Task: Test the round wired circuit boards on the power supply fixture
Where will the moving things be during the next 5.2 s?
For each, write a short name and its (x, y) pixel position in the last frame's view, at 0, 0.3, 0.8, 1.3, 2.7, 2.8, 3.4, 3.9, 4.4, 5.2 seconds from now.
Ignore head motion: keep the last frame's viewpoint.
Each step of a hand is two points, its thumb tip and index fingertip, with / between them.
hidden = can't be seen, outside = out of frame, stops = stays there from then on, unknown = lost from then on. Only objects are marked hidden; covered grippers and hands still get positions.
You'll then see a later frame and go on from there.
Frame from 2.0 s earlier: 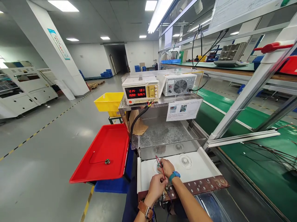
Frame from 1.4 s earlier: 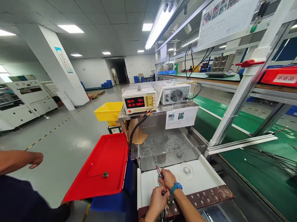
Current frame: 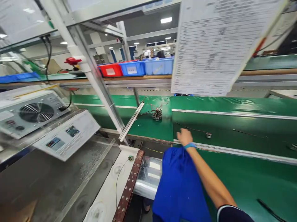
round green circuit board with wires: (208, 135) (197, 139) (181, 146) (167, 151) (105, 211) stops

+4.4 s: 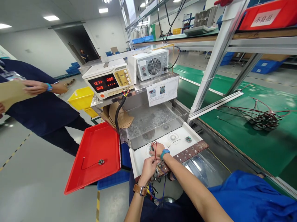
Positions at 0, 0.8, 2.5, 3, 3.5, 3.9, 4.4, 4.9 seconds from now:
round green circuit board with wires: (152, 148) (151, 149) (261, 123) hidden hidden hidden hidden hidden
round green circuit board with wires: hidden hidden outside outside outside (162, 146) (149, 149) (150, 149)
right hand: (151, 152)/(152, 147) (151, 152)/(151, 148) (248, 124)/(255, 127) outside outside (159, 148)/(159, 142) (147, 153)/(152, 146) (149, 152)/(152, 146)

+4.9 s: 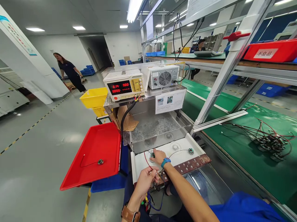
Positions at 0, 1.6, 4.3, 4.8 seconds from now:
round green circuit board with wires: hidden hidden outside (156, 152)
left hand: (158, 169)/(159, 170) (160, 167)/(160, 170) (175, 167)/(171, 155) (143, 180)/(144, 185)
right hand: (151, 158)/(154, 153) (151, 158)/(152, 153) outside (155, 155)/(155, 151)

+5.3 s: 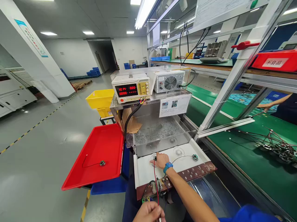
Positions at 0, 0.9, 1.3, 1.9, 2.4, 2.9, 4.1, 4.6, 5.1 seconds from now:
round green circuit board with wires: (155, 158) (156, 159) (156, 159) (155, 159) (155, 160) (155, 159) (192, 158) (191, 161) (191, 161)
left hand: (162, 202)/(164, 213) (163, 171)/(165, 172) (162, 172)/(164, 172) (162, 173)/(164, 173) (161, 173)/(164, 173) (161, 173)/(164, 173) (161, 169)/(162, 167) unknown
right hand: (151, 160)/(158, 156) (154, 162)/(156, 156) (154, 162)/(156, 156) (154, 163)/(155, 156) (155, 163)/(155, 157) (155, 162)/(155, 157) (191, 160)/(192, 158) outside outside

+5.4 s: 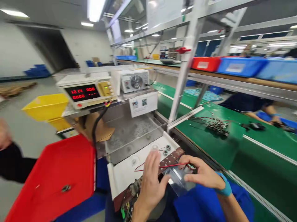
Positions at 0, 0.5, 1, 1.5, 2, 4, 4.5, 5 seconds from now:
round green circuit board with wires: (191, 166) (131, 160) (131, 163) (133, 163) (133, 162) (217, 134) (217, 134) hidden
round green circuit board with wires: hidden hidden hidden hidden hidden hidden outside (249, 151)
left hand: (166, 171)/(161, 154) (126, 202)/(130, 209) (137, 178)/(138, 183) (140, 172)/(142, 173) (139, 172)/(141, 173) unknown
right hand: (183, 175)/(180, 167) (132, 162)/(131, 158) (131, 167)/(133, 162) (132, 166)/(133, 162) (132, 166)/(133, 161) (277, 170)/(282, 170) outside (216, 159)/(216, 153)

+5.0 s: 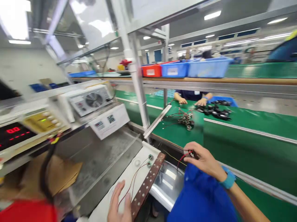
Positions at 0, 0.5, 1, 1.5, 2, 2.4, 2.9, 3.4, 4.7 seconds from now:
round green circuit board with wires: (192, 154) (115, 191) (103, 204) (106, 204) (110, 202) (110, 199) (110, 200) (110, 201) (108, 202)
right hand: (185, 159)/(184, 152) (117, 194)/(116, 186) (106, 207)/(113, 195) (110, 207)/(112, 196) (111, 201)/(114, 195) (112, 199)/(114, 194) (112, 199)/(114, 195) (111, 200)/(114, 196) (112, 205)/(112, 197)

